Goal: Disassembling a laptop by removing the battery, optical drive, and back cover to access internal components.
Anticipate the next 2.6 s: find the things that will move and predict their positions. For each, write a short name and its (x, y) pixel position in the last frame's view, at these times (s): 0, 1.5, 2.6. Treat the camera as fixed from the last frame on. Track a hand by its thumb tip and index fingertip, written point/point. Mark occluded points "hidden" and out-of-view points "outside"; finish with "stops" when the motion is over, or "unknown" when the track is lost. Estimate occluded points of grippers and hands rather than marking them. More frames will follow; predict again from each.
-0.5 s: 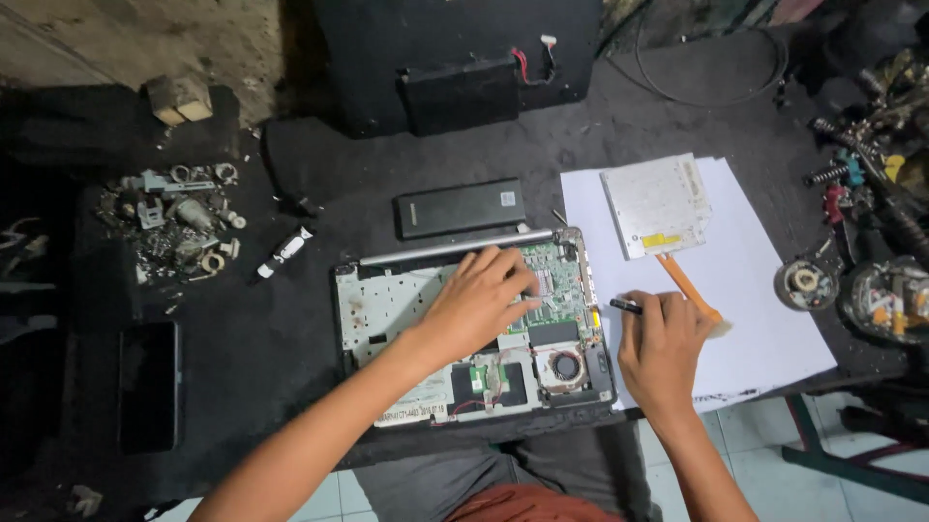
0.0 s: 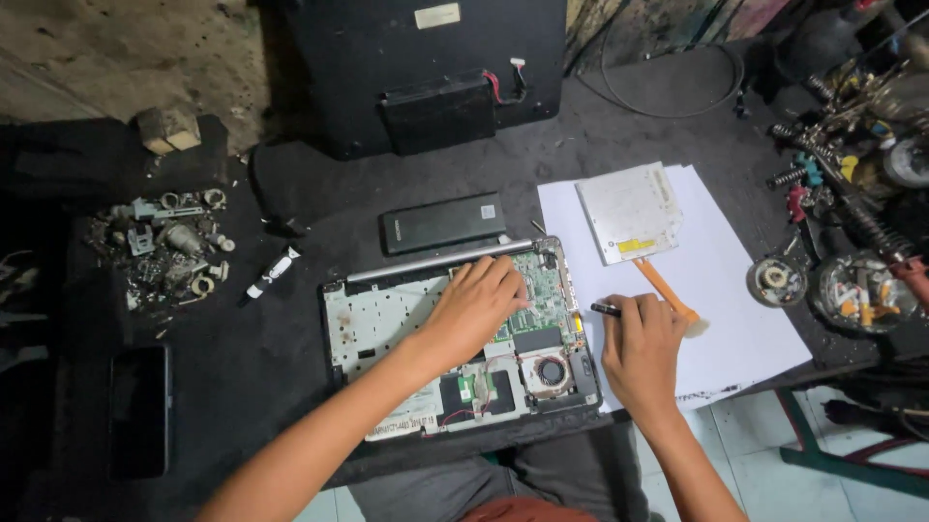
left hand: (524, 304)/(510, 302) (492, 337)/(502, 326) (498, 336)/(494, 333)

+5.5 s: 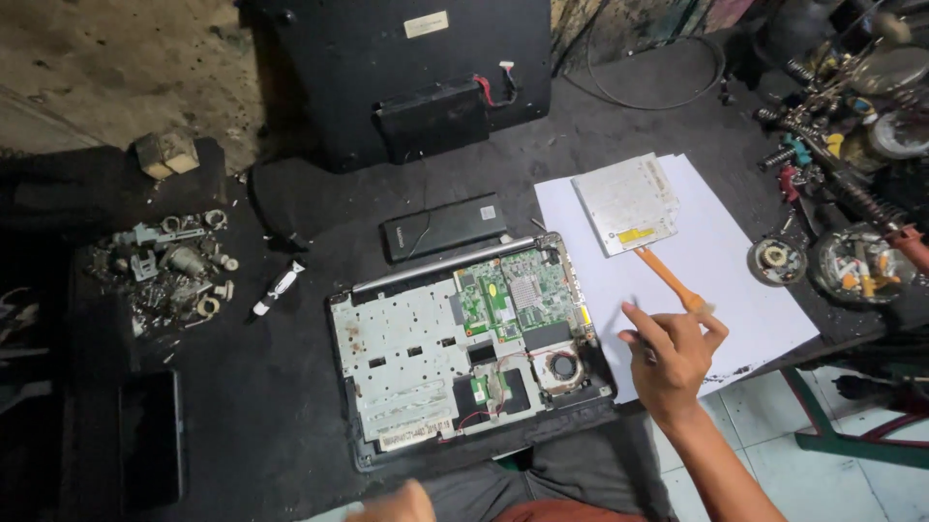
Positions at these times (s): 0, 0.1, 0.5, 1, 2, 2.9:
black precision screwdriver: (647, 348) (651, 324) (701, 312) (660, 325) (627, 341) (621, 338)
right hand: (621, 325)/(626, 306) (640, 328)/(639, 320) (695, 310)/(681, 302) (651, 330)/(697, 305) (612, 356)/(651, 341) (615, 357)/(652, 326)

